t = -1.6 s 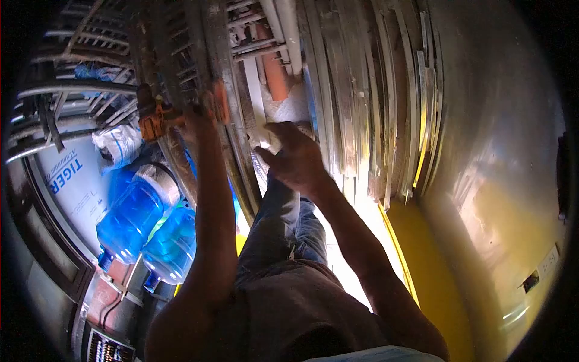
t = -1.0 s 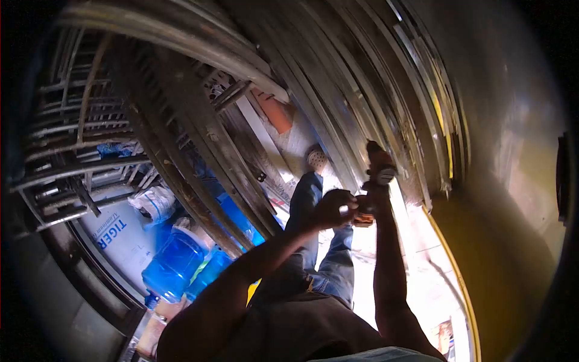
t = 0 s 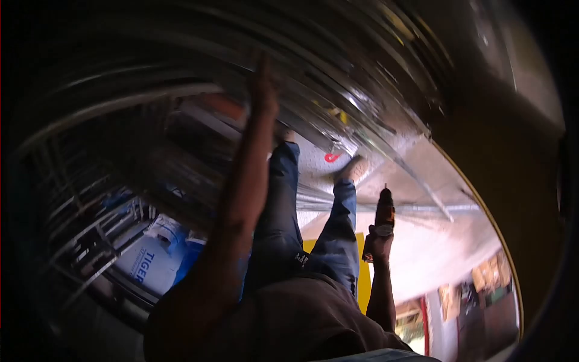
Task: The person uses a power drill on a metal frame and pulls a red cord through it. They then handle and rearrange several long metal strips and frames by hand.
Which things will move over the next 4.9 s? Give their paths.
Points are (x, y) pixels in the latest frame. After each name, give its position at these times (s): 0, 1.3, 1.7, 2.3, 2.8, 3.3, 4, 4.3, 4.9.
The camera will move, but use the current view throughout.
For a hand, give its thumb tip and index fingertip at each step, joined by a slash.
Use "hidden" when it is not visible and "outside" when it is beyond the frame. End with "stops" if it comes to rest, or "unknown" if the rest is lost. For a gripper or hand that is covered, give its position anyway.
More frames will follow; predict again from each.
orange and black cordless drill: (383, 222) (433, 284) (499, 281) (460, 344) outside outside outside outside outside
long aluminum frame: (348, 124) (85, 155) hidden outside (361, 359) outside outside outside outside
left hand: (266, 60)/(265, 58) outside/(315, 340) unknown
right hand: (372, 227)/(375, 228) (411, 296)/(420, 262) (481, 286)/(503, 266) (443, 346)/(452, 332) outside outside outside outside outside

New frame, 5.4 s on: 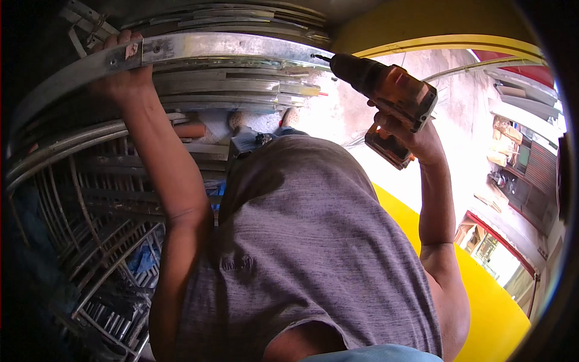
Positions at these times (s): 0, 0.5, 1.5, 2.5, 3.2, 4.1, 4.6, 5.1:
orange and black cordless drill: (395, 98) (393, 97) (392, 81) (396, 58) (242, 27) (239, 17) (217, 29) (243, 19)
long aluminum frame: (249, 49) (250, 57) (248, 50) (218, 46) (188, 65) (186, 73) (189, 72) (184, 74)
left hand: (88, 57)/(104, 55) (91, 61)/(108, 62) (96, 67)/(113, 53) (93, 69)/(116, 41) (97, 79)/(113, 56) (97, 80)/(113, 65) (103, 79)/(110, 57) (104, 81)/(111, 59)
right hand: (381, 123)/(379, 99) (375, 121)/(376, 97) (376, 107)/(376, 93) (390, 99)/(374, 66) (235, 90)/(243, 60) (253, 89)/(242, 49) (217, 94)/(226, 59) (251, 87)/(245, 52)

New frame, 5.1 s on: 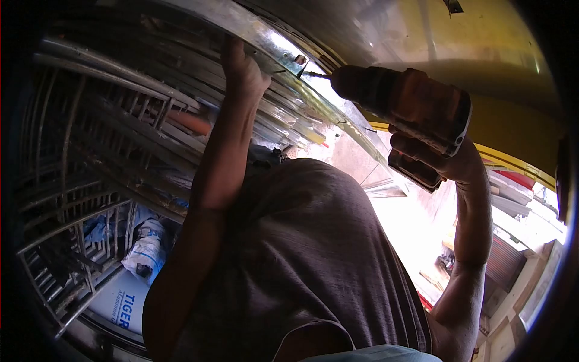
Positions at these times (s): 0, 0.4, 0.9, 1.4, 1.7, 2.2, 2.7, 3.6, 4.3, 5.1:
orange and black cordless drill: (416, 109) (417, 109) (417, 110) (419, 106) (422, 105) (433, 117) (428, 155) (441, 171) (401, 169) (398, 165)
long aluminum frame: (317, 91) (317, 91) (316, 91) (315, 88) (317, 86) (323, 84) (330, 86) (388, 90) (379, 93) (373, 92)
left hand: (236, 28)/(251, 13) (235, 28)/(250, 12) (226, 28)/(247, 28) (225, 25)/(248, 25) (235, 25)/(251, 9) (232, 20)/(245, 8) (231, 9)/(250, 3) outside outside outside
right hand: (399, 150)/(397, 123) (401, 152)/(400, 122) (406, 153)/(400, 119) (407, 152)/(402, 118) (410, 147)/(406, 117) (417, 141)/(427, 121) (416, 168)/(414, 154) (430, 176)/(430, 165) (388, 180)/(394, 170) (387, 175)/(393, 163)

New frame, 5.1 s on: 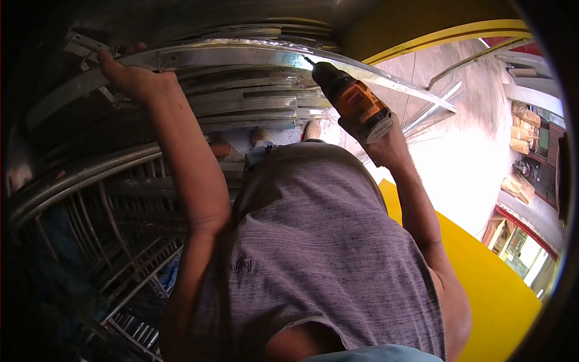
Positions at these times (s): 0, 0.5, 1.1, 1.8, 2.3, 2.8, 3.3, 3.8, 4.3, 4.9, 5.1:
orange and black cordless drill: (358, 106) (360, 109) (355, 106) (361, 105) (362, 98) (383, 87) (346, 89) (233, 71) (225, 70) stops
long aluminum frame: (264, 54) (264, 59) (257, 63) (260, 62) (256, 57) (253, 62) (220, 69) (192, 83) (184, 87) stops
left hand: (107, 56)/(117, 49) (107, 62)/(118, 53) (112, 61)/(121, 57) (117, 60)/(128, 51) (116, 56)/(126, 50) (126, 64)/(134, 57) (88, 101)/(98, 77) (98, 100)/(109, 88) (102, 97)/(111, 86) stops
right hand: (344, 127)/(354, 106) (344, 129)/(354, 107) (339, 126)/(353, 102) (343, 121)/(352, 102) (347, 116)/(355, 98) (367, 116)/(364, 96) (328, 117)/(335, 90) (237, 103)/(227, 86) (231, 104)/(221, 93) (231, 100)/(224, 90) (227, 99)/(222, 89)

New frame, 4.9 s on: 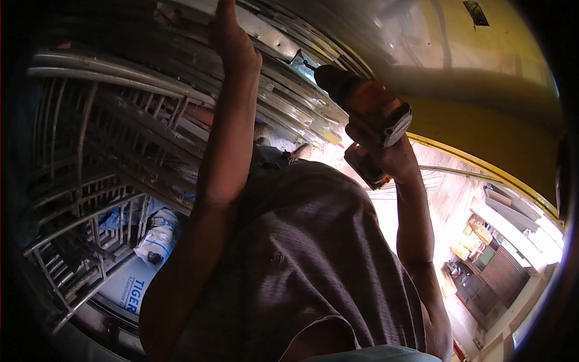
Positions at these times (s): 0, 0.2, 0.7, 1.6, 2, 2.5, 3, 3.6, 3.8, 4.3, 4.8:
orange and black cordless drill: (370, 110) (371, 108) (370, 107) (369, 104) (367, 105) (368, 100) (361, 98) (359, 100) (358, 100) (355, 96) (358, 104)
long aluminum frame: (310, 76) (310, 76) (309, 76) (307, 76) (306, 77) (307, 73) (304, 73) (303, 76) stops
left hand: outside (223, 0)/outside outside (222, 2)/outside (221, 0)/outside (227, 0)/outside (221, 1)/outside (220, 4)/outside (220, 6)/(220, 6) (219, 9)/(220, 9) (194, 32)/(224, 12)
right hand: (355, 136)/(352, 122) (355, 134)/(353, 120) (349, 141)/(345, 122) (353, 134)/(350, 121) (350, 130)/(347, 114) (349, 127)/(351, 104) (343, 129)/(342, 103) (339, 131)/(337, 108) (342, 133)/(335, 114) (338, 121)/(342, 103) (347, 134)/(338, 118)

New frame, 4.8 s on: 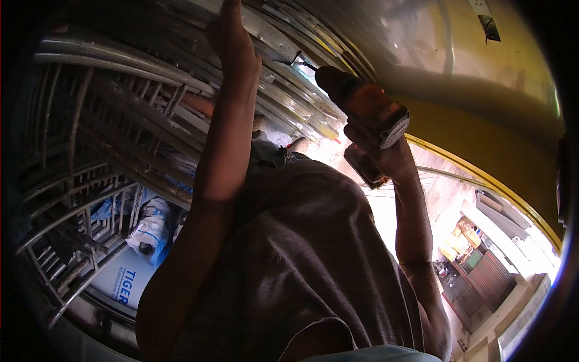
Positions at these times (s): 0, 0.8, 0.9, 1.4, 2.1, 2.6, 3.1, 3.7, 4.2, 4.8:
orange and black cordless drill: (369, 110) (371, 113) (371, 111) (363, 105) (374, 106) (374, 107) (374, 103) (408, 145) (402, 165) (417, 188)
long aluminum frame: (311, 78) (313, 79) (313, 79) (305, 81) (309, 79) (310, 79) (308, 80) (328, 62) (376, 70) (394, 94)
left hand: (201, 19)/(234, 0) outside outside (226, 1)/(227, 3) outside/(223, 8) (231, 0)/(225, 6) (228, 4)/(230, 0) outside outside outside
right hand: (355, 140)/(348, 123) (355, 140)/(350, 125) (355, 136)/(353, 122) (344, 128)/(354, 105) (355, 131)/(364, 112) (356, 132)/(364, 114) (353, 127)/(362, 111) (392, 152)/(404, 134) (389, 175)/(399, 163) (406, 193)/(409, 184)

